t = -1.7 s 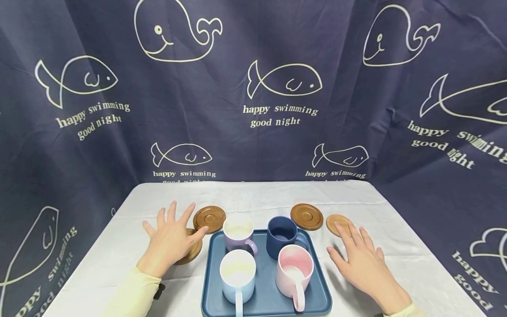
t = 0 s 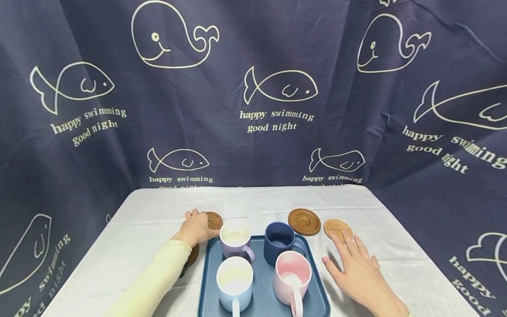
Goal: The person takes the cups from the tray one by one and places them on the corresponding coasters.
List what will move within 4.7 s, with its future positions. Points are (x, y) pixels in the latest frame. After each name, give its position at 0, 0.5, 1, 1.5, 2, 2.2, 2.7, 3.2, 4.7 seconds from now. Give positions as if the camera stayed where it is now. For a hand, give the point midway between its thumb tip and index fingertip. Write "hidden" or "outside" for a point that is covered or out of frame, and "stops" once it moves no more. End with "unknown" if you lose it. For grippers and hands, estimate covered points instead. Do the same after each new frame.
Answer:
dark brown wooden coaster: (207, 225) (207, 225) (208, 224) (212, 217) (219, 213) (220, 210) (221, 208) (224, 206) (227, 207)
left hand: (218, 230) (219, 230) (220, 228) (222, 221) (228, 215) (229, 212) (230, 210) (232, 210) (235, 214)

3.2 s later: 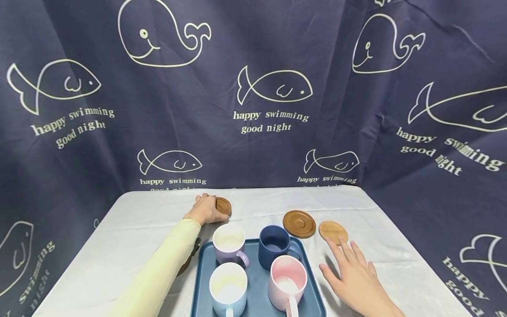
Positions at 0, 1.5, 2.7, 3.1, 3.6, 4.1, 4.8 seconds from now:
dark brown wooden coaster: (217, 210) (220, 210) (227, 209) stops
left hand: (226, 213) (228, 216) (236, 214) (237, 214) (236, 215) (235, 213) (220, 197)

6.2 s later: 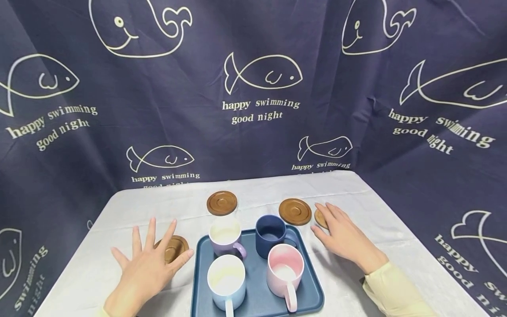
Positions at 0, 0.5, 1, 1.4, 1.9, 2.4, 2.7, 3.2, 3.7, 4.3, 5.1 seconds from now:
dark brown wooden coaster: (295, 211) (295, 211) (294, 211) (293, 210) (293, 211) (291, 207) (287, 199) (278, 195) (274, 196) (271, 197) (266, 196)
left hand: (188, 237) (190, 243) (191, 249) (191, 252) (189, 255) stops
right hand: (320, 216) (305, 206) (294, 205) (293, 210) (292, 210) (291, 206) (288, 198) (280, 194) (275, 196) (272, 198) (268, 197)

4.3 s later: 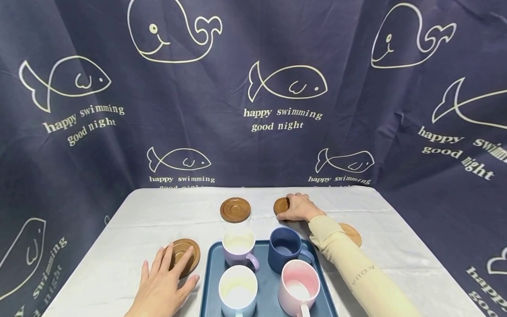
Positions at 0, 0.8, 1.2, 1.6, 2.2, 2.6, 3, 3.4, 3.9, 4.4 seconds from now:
right hand: (288, 208) (283, 207) (283, 207) (284, 204) (293, 195) (304, 192) (313, 204) (322, 219) (333, 242) (338, 257)

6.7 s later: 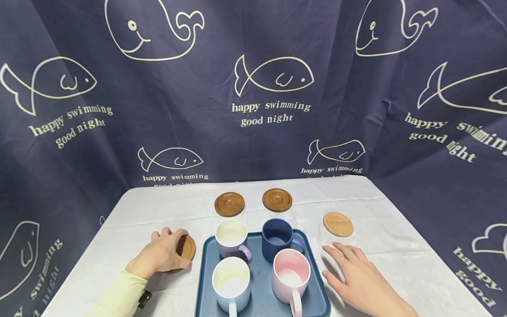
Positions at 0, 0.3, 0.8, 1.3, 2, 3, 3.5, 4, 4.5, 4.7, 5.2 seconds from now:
dark brown wooden coaster: (177, 253) (178, 251) (179, 242) (182, 232) (187, 218) (189, 208) stops
left hand: (192, 251) (193, 249) (194, 240) (195, 232) (199, 218) (200, 208) stops

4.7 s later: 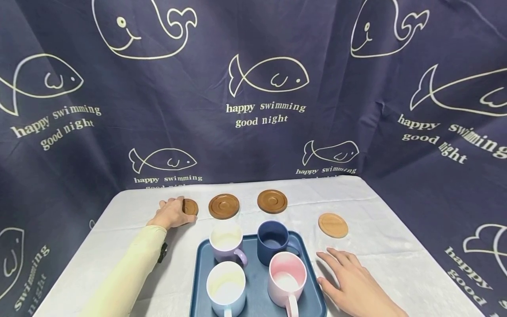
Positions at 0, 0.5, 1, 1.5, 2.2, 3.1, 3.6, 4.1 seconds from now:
left hand: (192, 210) (192, 209) (191, 204) (198, 216) (197, 238) (195, 248) stops
right hand: (324, 268) (325, 268) (325, 266) (330, 257) (339, 241) (333, 220) stops

